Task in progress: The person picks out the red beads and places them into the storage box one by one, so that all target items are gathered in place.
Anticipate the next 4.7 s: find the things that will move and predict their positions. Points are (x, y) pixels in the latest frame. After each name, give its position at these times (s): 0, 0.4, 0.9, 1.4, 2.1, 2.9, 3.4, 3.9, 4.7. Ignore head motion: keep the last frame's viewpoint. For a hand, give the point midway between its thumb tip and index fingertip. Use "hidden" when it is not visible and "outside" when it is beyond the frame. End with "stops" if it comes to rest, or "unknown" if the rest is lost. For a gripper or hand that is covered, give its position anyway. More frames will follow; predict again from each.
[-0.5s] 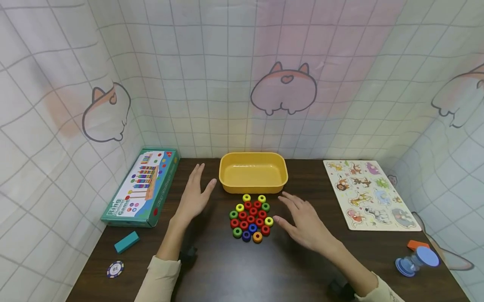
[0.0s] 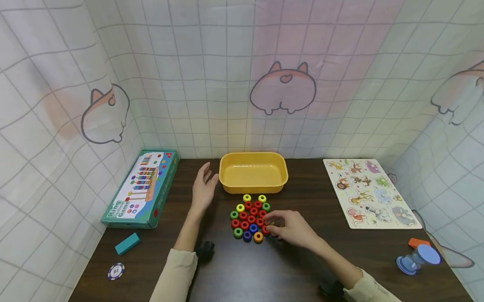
red ring bead: (266, 230) (265, 236) (264, 230) (258, 195) (238, 168) (232, 170) stops
right hand: (264, 222) (261, 229) (261, 223) (256, 189) (237, 163) (232, 165) (236, 170) (254, 209) (258, 217)

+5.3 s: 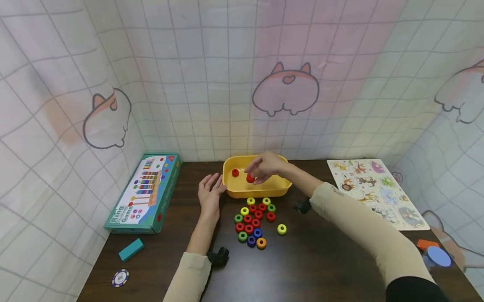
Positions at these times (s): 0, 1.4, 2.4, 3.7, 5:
red ring bead: (250, 179) (242, 172) stops
red ring bead: (271, 217) (271, 217) (271, 220) (249, 171) (249, 171)
right hand: (248, 174) (251, 176) (267, 213) (250, 168) (254, 210)

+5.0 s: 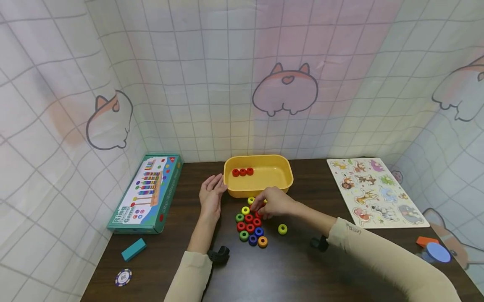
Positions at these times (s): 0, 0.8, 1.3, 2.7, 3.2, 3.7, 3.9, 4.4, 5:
red ring bead: (259, 215) (262, 218) (260, 175) (256, 171) stops
red ring bead: (263, 206) (263, 206) (263, 206) (263, 206) (263, 214) (262, 195) (264, 176) (265, 171) (264, 170)
right hand: (255, 209) (257, 211) (257, 172) (259, 195) (259, 210) (259, 189) (261, 172) (262, 165) (257, 167)

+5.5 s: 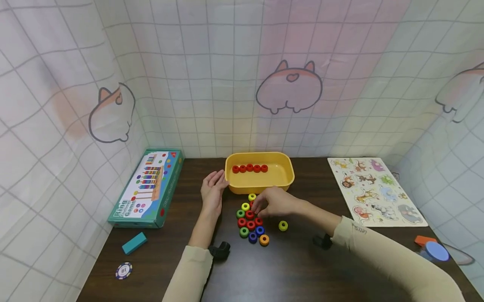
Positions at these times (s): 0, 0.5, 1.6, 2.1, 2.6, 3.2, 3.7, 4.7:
red ring bead: (259, 221) (259, 223) (237, 173) (235, 177) stops
red ring bead: (250, 215) (250, 215) (250, 215) (250, 215) (250, 215) (252, 215) (251, 207) (243, 176)
right hand: (255, 211) (255, 217) (235, 168) (235, 170) (243, 192) (248, 209) (247, 200) (242, 170)

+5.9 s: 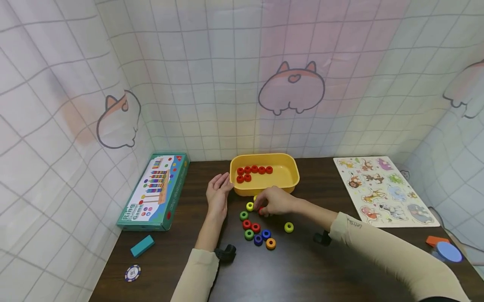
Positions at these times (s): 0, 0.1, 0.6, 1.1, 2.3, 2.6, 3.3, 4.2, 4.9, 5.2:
red ring bead: (262, 211) (262, 212) (258, 191) (259, 171) (255, 176) stops
red ring bead: (256, 227) (256, 227) (256, 227) (256, 227) (256, 227) (256, 227) (252, 229) (261, 178) stops
right hand: (256, 208) (256, 209) (252, 190) (255, 167) (249, 203) (248, 219) (247, 216) (258, 170) stops

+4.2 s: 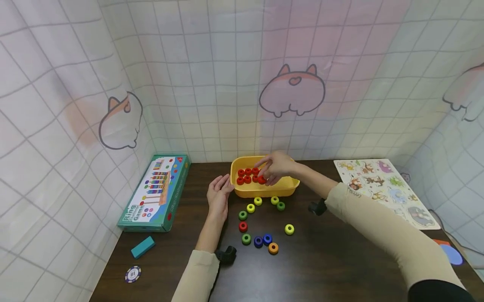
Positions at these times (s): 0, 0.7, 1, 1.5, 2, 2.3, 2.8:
red ring bead: (243, 226) (243, 226) (243, 226) (243, 226) (242, 229) (244, 227) (256, 188)
right hand: (258, 172) (261, 170) (260, 170) (241, 210) (238, 222) (241, 220) (253, 183)

